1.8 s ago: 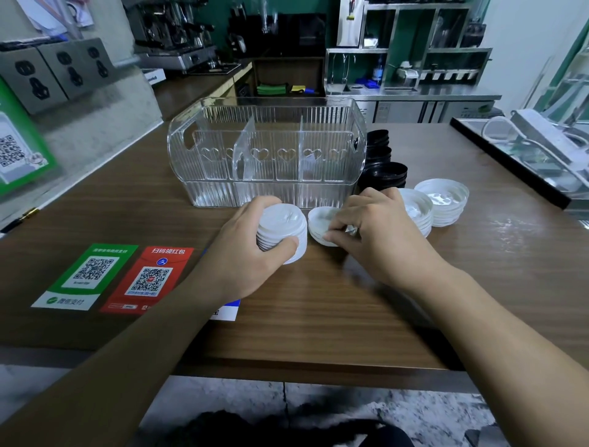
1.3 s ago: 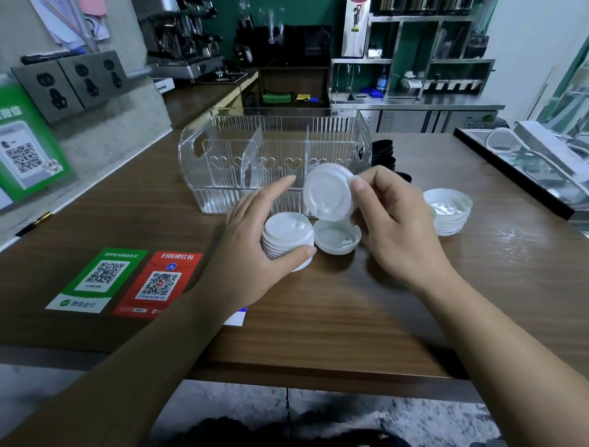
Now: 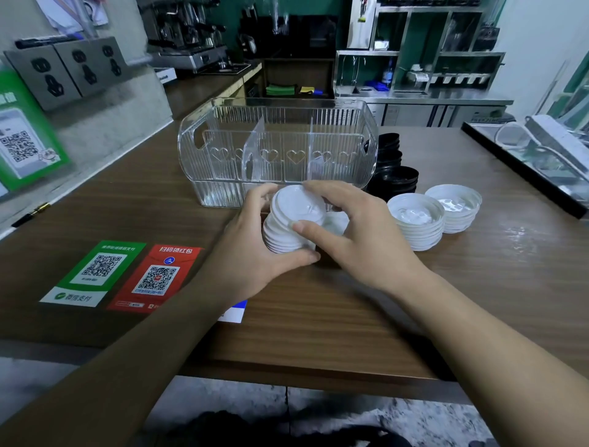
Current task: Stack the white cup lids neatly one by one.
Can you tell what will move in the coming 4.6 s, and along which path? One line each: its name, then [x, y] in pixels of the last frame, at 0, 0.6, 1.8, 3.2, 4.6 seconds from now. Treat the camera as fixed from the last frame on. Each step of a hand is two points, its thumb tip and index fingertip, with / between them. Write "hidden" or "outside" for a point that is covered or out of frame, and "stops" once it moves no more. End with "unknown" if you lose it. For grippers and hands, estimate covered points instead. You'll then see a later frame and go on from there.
white cup lid: [298, 207] [290, 223] [285, 218] hidden hidden
white cup lid: [336, 222] [336, 222] [333, 226] [329, 215] [294, 224]
left hand: [317, 260]/[284, 190] [310, 259]/[266, 161] [297, 245]/[286, 212] [318, 261]/[307, 183] [320, 268]/[280, 176]
right hand: [299, 225]/[308, 188] [301, 231]/[298, 210] [330, 247]/[342, 249] [351, 176]/[338, 189] [301, 235]/[305, 210]

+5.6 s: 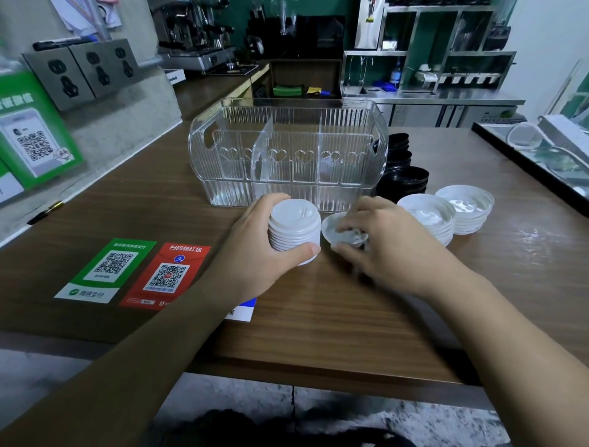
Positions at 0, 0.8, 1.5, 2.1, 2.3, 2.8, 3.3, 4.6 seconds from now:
stack of white cup lids: [294, 231] [311, 241] [311, 251] [313, 250] [312, 247] [314, 244] [317, 239] [375, 217]
white cup lid: [294, 214] [311, 224] hidden hidden hidden hidden hidden hidden
white cup lid: [342, 229] [357, 182] [327, 212] [319, 206] [320, 211] [315, 223] [318, 219] [367, 202]
left hand: [313, 248]/[293, 202] [326, 266]/[311, 204] [322, 248]/[308, 181] [329, 260]/[290, 183] [332, 278]/[302, 194] [324, 273]/[303, 206] [321, 264]/[314, 209] [377, 244]/[363, 191]
right hand: [339, 246]/[341, 238] [377, 173]/[376, 194] [356, 179]/[346, 207] [318, 229]/[331, 184] [325, 226]/[331, 188] [323, 237]/[315, 213] [321, 235]/[322, 209] [415, 225]/[424, 224]

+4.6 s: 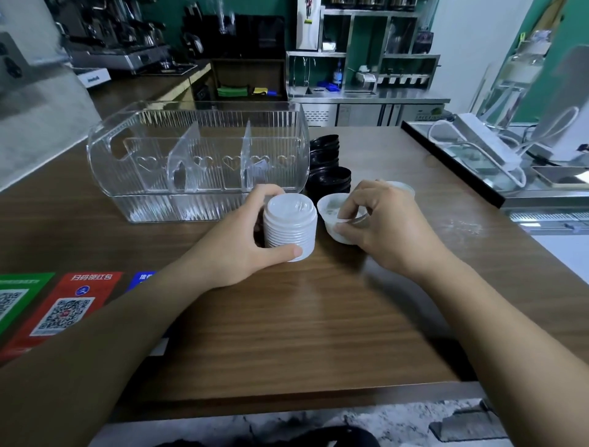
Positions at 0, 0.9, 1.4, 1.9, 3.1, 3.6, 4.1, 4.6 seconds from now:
white cup lid: [339, 209] [293, 156] [290, 183] [297, 190] [288, 206] stops
left hand: [302, 251]/[287, 197] [293, 214]/[262, 145] [296, 219]/[279, 161] [296, 242]/[269, 154] [294, 245]/[286, 195] [293, 227]/[293, 195] [289, 224]/[291, 201] [288, 225]/[291, 200]
right hand: [341, 227]/[348, 226] [304, 179]/[303, 164] [293, 216]/[305, 157] [298, 212]/[308, 161] [299, 218]/[306, 185] [327, 232]/[337, 228] [339, 222]/[347, 227] [331, 204]/[347, 209]

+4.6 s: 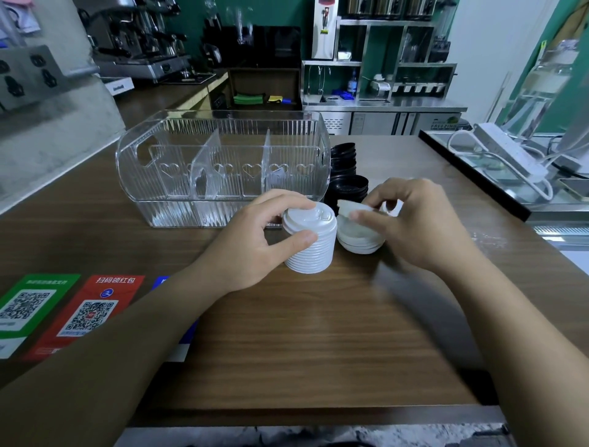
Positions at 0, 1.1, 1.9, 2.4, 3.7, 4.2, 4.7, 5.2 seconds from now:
white cup lid: [360, 214] [317, 197] [305, 215] [309, 216] [306, 214] [306, 215] hidden hidden
white cup lid: [360, 232] [360, 232] [360, 232] [360, 232] [350, 226] [363, 183] [325, 197] [309, 199]
left hand: [309, 235]/[311, 210] [297, 226]/[303, 176] [321, 253]/[309, 199] [320, 257]/[309, 199] [314, 252]/[308, 205] [318, 251]/[306, 194] [322, 248]/[309, 170] [317, 224]/[298, 174]
right hand: [352, 214]/[368, 220] [326, 229]/[342, 158] [309, 235]/[317, 204] [313, 229]/[322, 196] [346, 239]/[360, 243] [367, 179]/[378, 197] [355, 183]/[342, 181] [325, 219]/[325, 178]

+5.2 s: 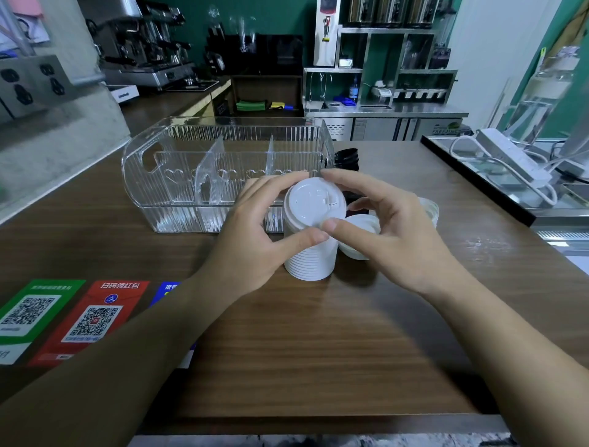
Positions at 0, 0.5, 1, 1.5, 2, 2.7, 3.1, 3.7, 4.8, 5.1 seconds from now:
white cup lid: [315, 205] [314, 215] [313, 218] [314, 217] [315, 217] [314, 218] [313, 219] hidden hidden hidden
white cup lid: [360, 231] [360, 231] [360, 231] [360, 231] [360, 231] [357, 232] [361, 233] [339, 198] [320, 213] [319, 215]
left hand: [321, 230]/[302, 180] [326, 256]/[305, 194] [326, 257]/[311, 204] [329, 259]/[310, 199] [319, 239]/[316, 197] [317, 242]/[313, 201] [317, 241]/[313, 203] [327, 244]/[306, 170] [314, 229]/[307, 193] [323, 248]/[309, 192]
right hand: [329, 224]/[329, 183] [328, 221]/[327, 203] [324, 229]/[322, 204] [316, 233]/[324, 201] [344, 250]/[352, 245] [357, 240]/[364, 245] [354, 224]/[364, 236] [371, 176]/[368, 211] [326, 221]/[322, 196] [325, 226]/[321, 198]

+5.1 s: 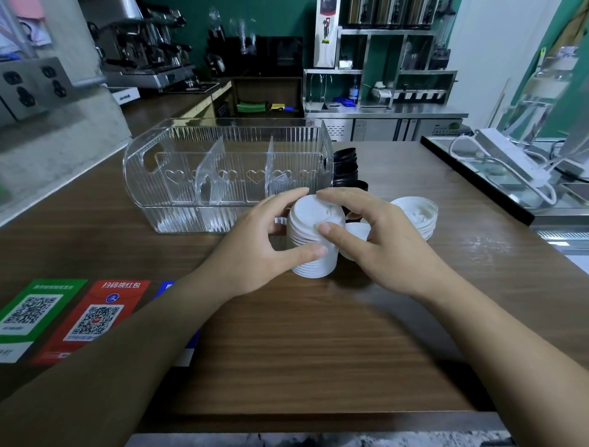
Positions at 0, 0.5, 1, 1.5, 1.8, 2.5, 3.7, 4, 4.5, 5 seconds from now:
stack of white cup lids: [315, 241] [315, 244] [316, 243] [306, 239] [306, 238] [308, 239] [300, 246] [300, 246] [306, 249] [307, 245]
white cup lid: [357, 235] [357, 235] [357, 235] [357, 235] [353, 240] [355, 241] [324, 216] [326, 218] [314, 204] [303, 212]
left hand: [322, 247]/[308, 192] [323, 261]/[307, 194] [328, 258]/[315, 195] [313, 246]/[307, 199] [314, 245]/[308, 199] [315, 246]/[310, 199] [328, 253]/[318, 183] [330, 257]/[315, 188] [327, 243]/[303, 188] [333, 249]/[306, 195]
right hand: [325, 225]/[320, 197] [326, 228]/[319, 202] [318, 233]/[321, 201] [348, 245]/[356, 249] [351, 249]/[363, 256] [348, 245]/[355, 251] [357, 190]/[337, 200] [355, 188]/[340, 192] [317, 229]/[324, 183] [314, 224]/[321, 197]

